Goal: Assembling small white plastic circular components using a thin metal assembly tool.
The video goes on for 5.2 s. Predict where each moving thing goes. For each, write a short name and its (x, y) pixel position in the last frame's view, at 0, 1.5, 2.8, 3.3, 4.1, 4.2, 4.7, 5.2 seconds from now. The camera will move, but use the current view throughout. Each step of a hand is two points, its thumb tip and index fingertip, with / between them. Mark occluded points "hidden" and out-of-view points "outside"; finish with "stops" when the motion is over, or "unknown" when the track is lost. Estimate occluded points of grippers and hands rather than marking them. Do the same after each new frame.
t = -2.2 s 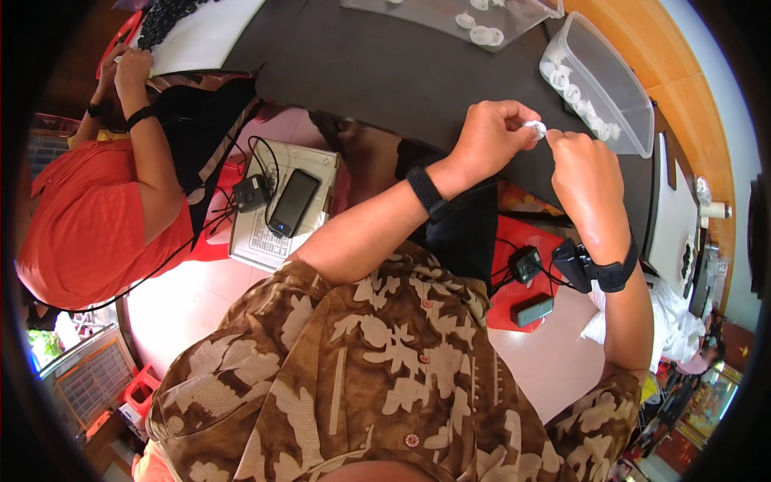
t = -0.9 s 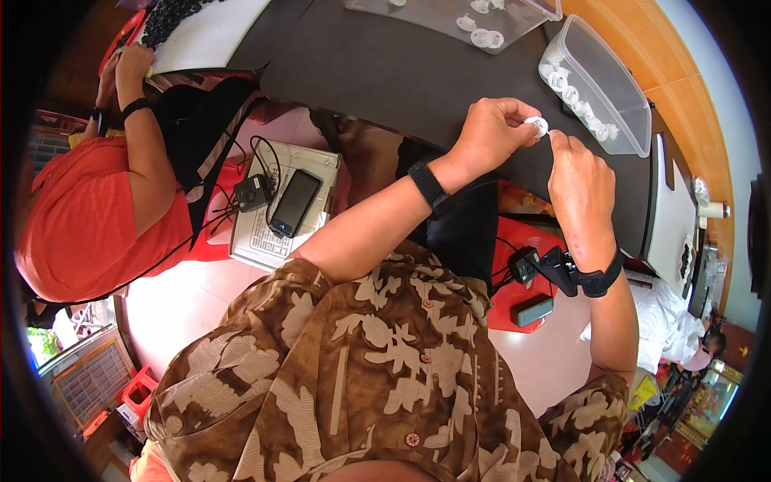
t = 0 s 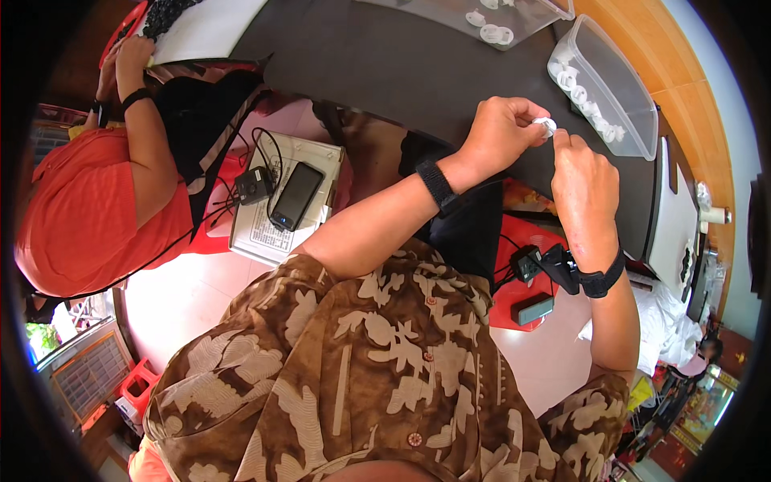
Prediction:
white plastic circular component: (545, 125) (546, 126) (538, 131) (560, 130) (569, 147) (569, 148) (570, 141) (555, 133)
thin metal assembly tool: hidden hidden hidden (585, 130) (596, 159) (597, 158) (596, 164) (578, 163)
left hand: (544, 128)/(543, 120) (545, 129)/(544, 120) (539, 131)/(539, 126) (556, 132)/(564, 121) (560, 153)/(566, 134) (559, 152)/(565, 133) (559, 152)/(565, 126) (549, 145)/(554, 126)
right hand: (570, 153)/(565, 138) (569, 153)/(569, 146) (568, 144)/(566, 148) (573, 139)/(573, 125) (585, 141)/(577, 132) (582, 142)/(574, 134) (582, 145)/(576, 132) (571, 133)/(561, 128)

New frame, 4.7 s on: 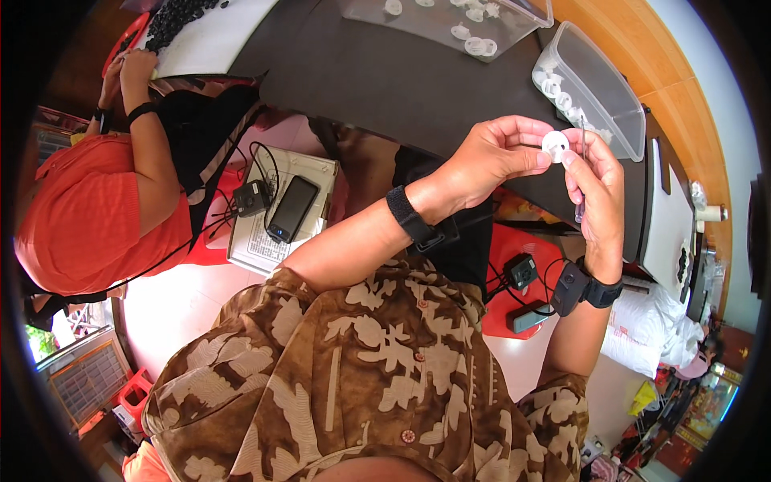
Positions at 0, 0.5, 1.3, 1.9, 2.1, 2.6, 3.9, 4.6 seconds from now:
white plastic circular component: (555, 146) (541, 139) (528, 126) stops
thin metal assembly tool: (582, 166) (565, 167) (543, 147) (539, 146) (538, 145) (539, 146) (535, 142) (536, 140)
left hand: (544, 157)/(550, 131) (535, 150)/(540, 132) (523, 134)/(530, 118) stops
right hand: (567, 148)/(561, 136) (557, 138)/(547, 133) (550, 153)/(545, 147) (546, 150)/(544, 151) stops

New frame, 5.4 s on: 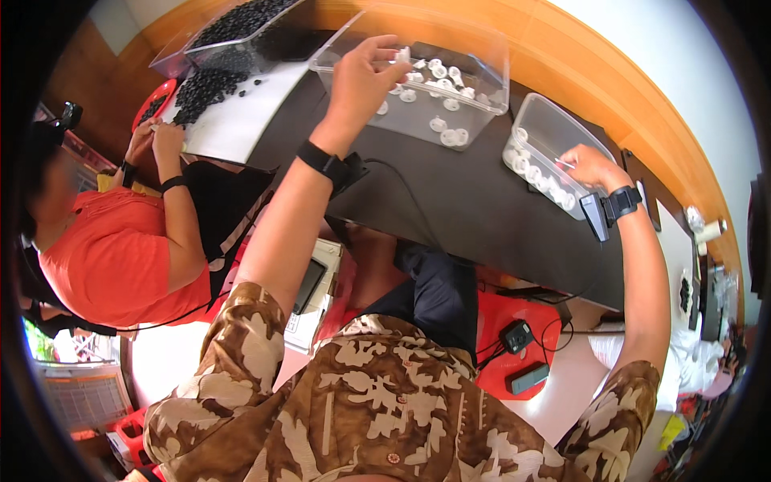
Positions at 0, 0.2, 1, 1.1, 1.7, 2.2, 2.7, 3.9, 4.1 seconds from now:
white plastic circular component: hidden hidden (505, 226) (500, 227) (502, 225) (496, 240) (500, 235) (493, 238) (497, 245)
thin metal assembly tool: (566, 164) (567, 170) (534, 227) (529, 229) (530, 228) (519, 222) (527, 219) (530, 244) (530, 240)
left hand: (410, 64)/(401, 45) (413, 64)/(402, 41) (501, 244)/(507, 211) (498, 242)/(504, 216) (492, 229)/(495, 214) (487, 237)/(493, 219) (486, 235)/(493, 225) (485, 238)/(488, 221) (488, 248)/(492, 235)
right hand: (569, 181)/(564, 170) (565, 193)/(558, 178) (512, 224)/(506, 216) (506, 227)/(501, 222) (509, 225)/(506, 220) (504, 235)/(508, 234) (507, 223)/(501, 222) (503, 244)/(506, 233) (510, 242)/(510, 239)

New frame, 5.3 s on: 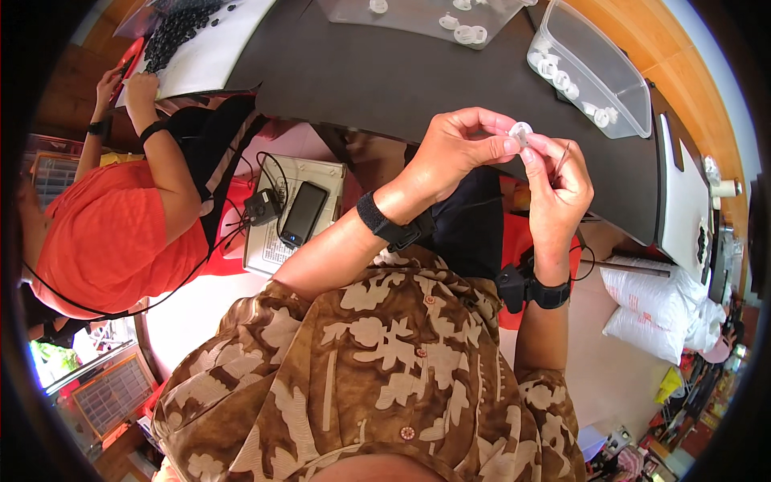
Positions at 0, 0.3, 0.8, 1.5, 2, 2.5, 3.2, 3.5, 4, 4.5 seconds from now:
white plastic circular component: (520, 134) (521, 135) (524, 138) (529, 143) (531, 136) (534, 137) (537, 140) (538, 141) (537, 142) (535, 149)
thin metal assembly tool: (558, 166) (556, 169) (557, 177) (554, 194) (555, 188) (554, 200) (562, 208) stops
left hand: (509, 142)/(514, 128) (510, 143)/(515, 127) (514, 146)/(518, 127) (512, 145)/(523, 133) (522, 147)/(529, 129) (525, 152)/(531, 128) (528, 153)/(535, 132) (529, 155)/(536, 133) (528, 155)/(536, 133) (522, 152)/(535, 139)
right hand: (526, 149)/(531, 139) (523, 151)/(528, 138) (525, 153)/(529, 141) (520, 164)/(532, 150) (525, 156)/(539, 143) (529, 160)/(541, 139) (531, 161)/(543, 143) (528, 162)/(541, 145) (530, 162)/(542, 145) (534, 169)/(543, 149)

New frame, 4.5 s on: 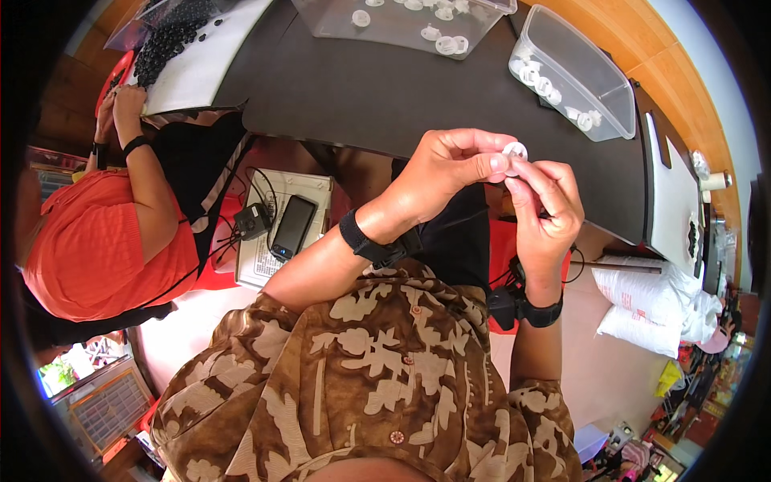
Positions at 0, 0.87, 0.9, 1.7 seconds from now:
white plastic circular component: (514, 155) (514, 162) (514, 162) (518, 175)
thin metal assembly tool: (545, 214) (542, 229) (542, 229) (547, 242)
left hand: (501, 159)/(514, 146) (500, 156)/(513, 150) (501, 156)/(514, 150) (510, 162)/(521, 162)
right hand: (514, 175)/(522, 155) (526, 177)/(525, 161) (526, 178)/(525, 161) (541, 197)/(527, 183)

